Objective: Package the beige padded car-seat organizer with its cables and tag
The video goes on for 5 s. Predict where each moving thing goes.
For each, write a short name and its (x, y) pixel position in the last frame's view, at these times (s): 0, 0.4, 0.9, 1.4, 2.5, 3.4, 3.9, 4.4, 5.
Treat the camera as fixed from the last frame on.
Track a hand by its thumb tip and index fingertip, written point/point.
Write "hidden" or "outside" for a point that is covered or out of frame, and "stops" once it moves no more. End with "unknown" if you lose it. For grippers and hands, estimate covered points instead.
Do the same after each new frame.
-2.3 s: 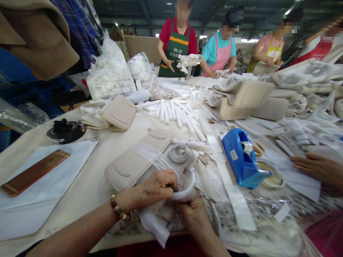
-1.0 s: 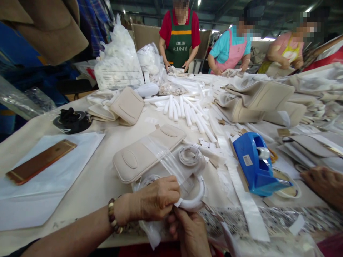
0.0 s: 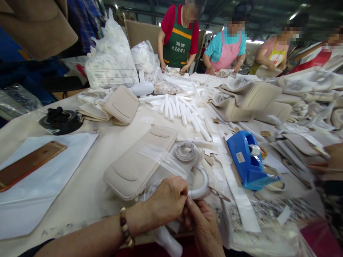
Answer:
small piece of clear tape: hidden hidden hidden hidden hidden hidden hidden (267, 164) (227, 205)
left hand: (179, 196)/(182, 200) (190, 193)/(191, 199) (191, 195)/(191, 200) (190, 195)/(190, 201) (187, 199)/(192, 203) (188, 196)/(191, 202) (189, 193)/(193, 204) (187, 194)/(191, 203) (188, 196)/(191, 202)
right hand: (187, 197)/(185, 204) (195, 196)/(191, 204) (194, 197)/(189, 202) (197, 197)/(193, 210) unknown

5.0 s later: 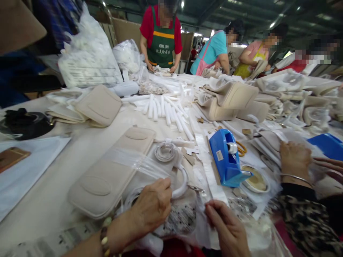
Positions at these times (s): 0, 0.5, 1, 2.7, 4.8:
small piece of clear tape: (203, 206) (171, 200) hidden hidden hidden
right hand: (210, 207)/(208, 208) (172, 201)/(171, 212) (171, 197)/(171, 212) unknown

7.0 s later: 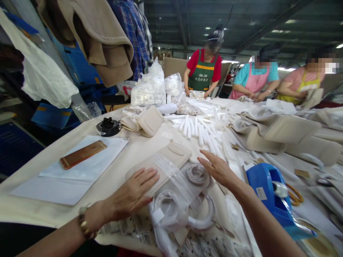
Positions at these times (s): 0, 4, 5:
beige padded organizer with wrapped handles and coiled straps: (173, 186) hidden (216, 134)
brown hang tag with string: (235, 147) (248, 148) (253, 149)
right hand: (199, 158)/(198, 151) (259, 140)/(259, 144) (268, 133)/(265, 138)

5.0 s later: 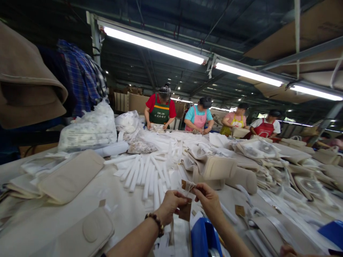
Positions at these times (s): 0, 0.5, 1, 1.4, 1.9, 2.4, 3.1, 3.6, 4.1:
brown hang tag with string: (185, 208) (185, 209) (178, 206) (175, 188) (183, 194) (170, 197) (151, 250) outside outside
left hand: (187, 199)/(186, 199) (186, 196)/(185, 199) (182, 192)/(179, 194) (182, 182)/(178, 186) (185, 179)/(183, 180) (169, 181)/(168, 184) (135, 183)/(129, 192) (112, 200)/(110, 201) (100, 203)/(97, 203)
right hand: (193, 187)/(194, 191) (199, 192)/(195, 192) (202, 199)/(196, 199) (202, 198)/(198, 198) (177, 199)/(181, 182) (170, 208)/(172, 208) (145, 244)/(148, 235) outside outside

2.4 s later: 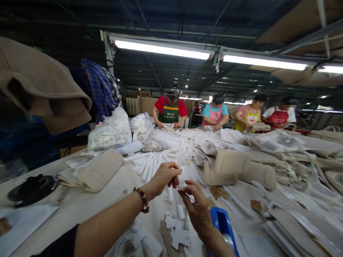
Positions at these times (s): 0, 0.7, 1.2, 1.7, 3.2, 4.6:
brown hang tag with string: (182, 185) (168, 223) (143, 242) (125, 255) outside outside
left hand: (180, 171)/(179, 174) (151, 173)/(147, 178) (135, 183)/(134, 184) (127, 183)/(125, 182) (120, 194)/(116, 196) outside
right hand: (183, 194)/(184, 194) (163, 218)/(165, 213) (143, 237)/(145, 226) (132, 255)/(134, 248) outside outside

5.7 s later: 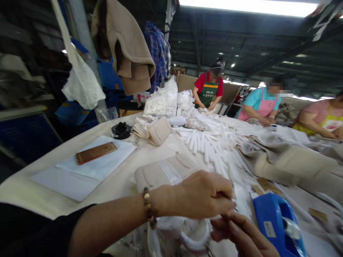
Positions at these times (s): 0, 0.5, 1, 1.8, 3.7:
beige padded organizer with wrapped handles and coiled straps: (163, 177) (163, 177) (174, 194) (175, 192) (178, 195)
brown hang tag with string: (226, 216) (206, 248) outside outside outside
left hand: (233, 207)/(224, 210) (229, 226)/(225, 230) (188, 233)/(190, 241) (191, 229)/(192, 236) outside

